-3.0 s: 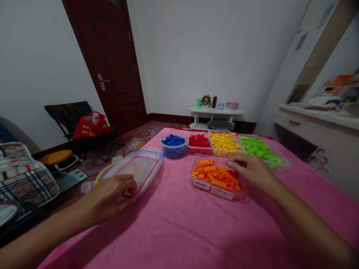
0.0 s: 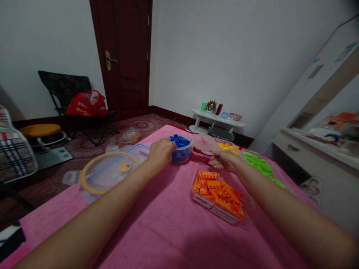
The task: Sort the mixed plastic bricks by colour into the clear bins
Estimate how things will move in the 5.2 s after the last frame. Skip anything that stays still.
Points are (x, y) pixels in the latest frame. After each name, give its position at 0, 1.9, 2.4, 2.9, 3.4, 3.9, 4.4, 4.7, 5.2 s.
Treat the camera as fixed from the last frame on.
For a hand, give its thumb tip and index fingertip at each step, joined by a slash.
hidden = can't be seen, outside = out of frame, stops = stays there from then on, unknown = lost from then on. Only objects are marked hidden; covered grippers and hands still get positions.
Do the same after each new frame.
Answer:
round lid with yellow rim: (110, 172) (110, 176) (115, 160) (178, 129) (177, 136) (181, 139) (177, 137) stops
left hand: (172, 150)/(174, 152) (106, 209)/(123, 191) (99, 174)/(115, 166) (162, 123)/(164, 122) (163, 129)/(161, 131) (170, 135)/(165, 135) (166, 133)/(162, 127) (169, 125)/(168, 120) (193, 164)/(201, 159)

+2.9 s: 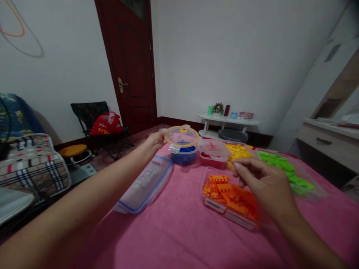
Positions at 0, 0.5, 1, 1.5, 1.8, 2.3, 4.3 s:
round lid with yellow rim: (182, 136) (183, 143) (186, 146) (183, 144) stops
left hand: (168, 133)/(170, 132) (170, 138)/(168, 140) (177, 143)/(172, 143) (173, 141)/(170, 136) (175, 134)/(174, 129) (201, 168)/(209, 164) unknown
right hand: (235, 165)/(233, 166) (237, 165)/(235, 167) (232, 168)/(229, 169) (231, 169)/(228, 170) (240, 165)/(238, 166) (230, 156)/(230, 147) (211, 201)/(202, 196)

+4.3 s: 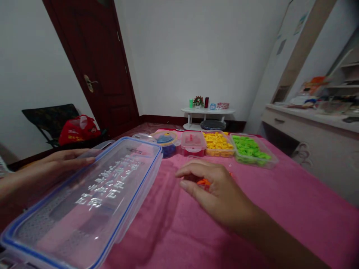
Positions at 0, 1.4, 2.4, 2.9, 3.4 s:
clear lid with blue rim: hidden (254, 146) (259, 137) (253, 146) (250, 144)
right hand: (184, 182)/(176, 179) (276, 151)/(278, 156) (280, 146)/(288, 155) (275, 152)/(277, 156) (271, 157)/(275, 165)

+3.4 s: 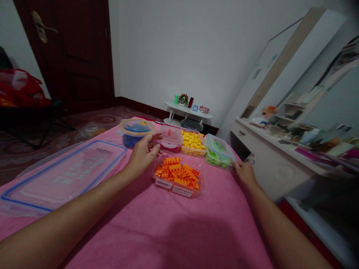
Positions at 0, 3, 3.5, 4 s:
clear lid with blue rim: (220, 148) (231, 163) (229, 164) (218, 156)
clear bin of green bricks: (218, 154) (229, 170) (228, 170) (216, 170)
left hand: (160, 146)/(163, 134) (161, 151)/(170, 149) stops
right hand: (232, 161)/(234, 169) (241, 161)/(243, 157) (223, 161)/(223, 155) (207, 154)/(207, 148)

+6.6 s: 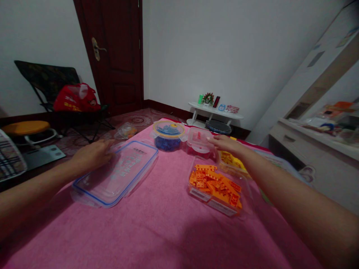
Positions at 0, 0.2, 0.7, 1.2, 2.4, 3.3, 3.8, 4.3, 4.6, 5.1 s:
clear lid with blue rim: (121, 171) (120, 173) (90, 192) (109, 188) (125, 162) (120, 187) (84, 178) (82, 165) (90, 162) (155, 154)
plain clear lid: hidden hidden (110, 186) (123, 182) (126, 167) (123, 182) (219, 183) (217, 180) (217, 180) (224, 186)
left hand: (114, 151)/(116, 142) (114, 154)/(110, 150) (112, 144)/(111, 137) (108, 153)/(111, 132) (108, 190)/(100, 160) (93, 202)/(89, 171) (76, 190)/(70, 155) (74, 184)/(65, 150) (75, 180)/(69, 144) (122, 153)/(125, 124)
right hand: (208, 137)/(211, 138) (207, 136)/(209, 138) (123, 235)/(133, 184) (125, 239)/(114, 230) (156, 186)/(165, 155) (162, 185)/(167, 170) (232, 185)/(213, 170) (216, 199)/(207, 188) (217, 201)/(208, 191) (213, 220)/(207, 187)

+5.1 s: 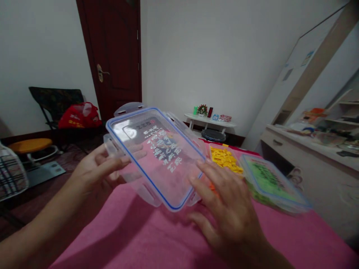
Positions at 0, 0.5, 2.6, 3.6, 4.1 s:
clear lid with blue rim: (158, 155) (270, 120) (223, 157) stops
plain clear lid: (211, 184) (216, 188) (214, 188) (208, 183) (199, 179)
clear bin of orange bricks: (213, 187) (213, 187) (213, 187) (210, 188) (201, 184)
left hand: (137, 158)/(136, 139) (223, 174)/(222, 159) (225, 193)/(217, 170) (195, 170)/(191, 168) (186, 168)/(182, 165)
right hand: (198, 202)/(192, 178) (279, 146)/(281, 140) (221, 165)/(219, 158) (230, 167)/(232, 161) (225, 166)/(232, 162)

